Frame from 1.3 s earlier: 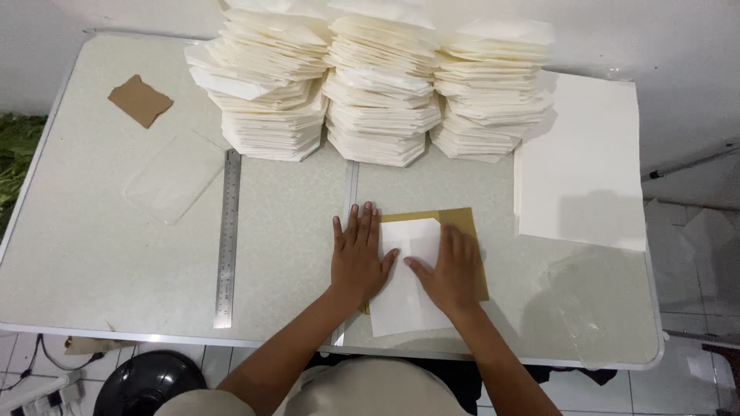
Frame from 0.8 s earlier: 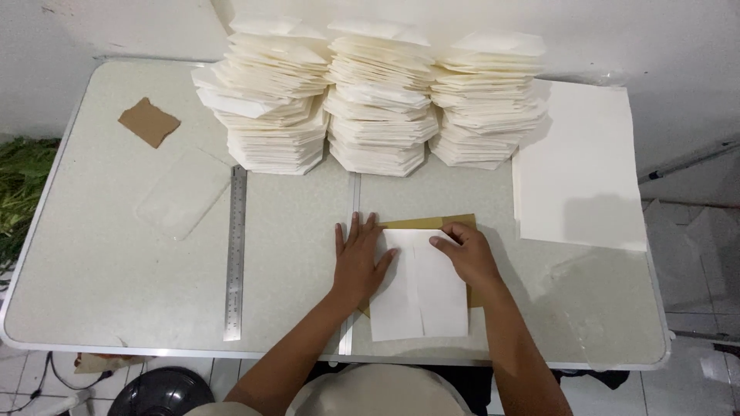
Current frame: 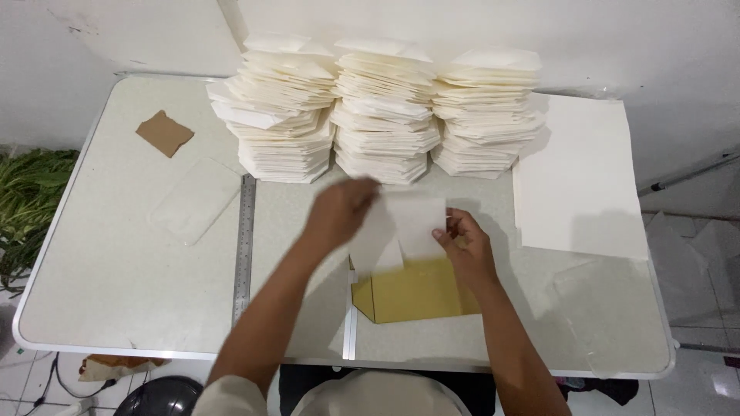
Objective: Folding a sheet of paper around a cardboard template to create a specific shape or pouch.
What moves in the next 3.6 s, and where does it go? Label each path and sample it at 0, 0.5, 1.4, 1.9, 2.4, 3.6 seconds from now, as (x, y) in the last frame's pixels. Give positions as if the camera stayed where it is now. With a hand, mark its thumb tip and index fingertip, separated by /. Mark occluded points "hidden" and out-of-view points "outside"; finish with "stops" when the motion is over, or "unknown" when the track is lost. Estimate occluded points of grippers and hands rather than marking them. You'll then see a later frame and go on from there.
folded white paper pouch: (398, 229) (394, 167) (387, 51) (390, 56) (389, 51) (390, 44)
right hand: (437, 229)/(441, 217) (440, 233)/(439, 222) (439, 233)/(437, 223) (438, 233)/(436, 223) (438, 233)/(436, 223) (522, 212)/(550, 210)

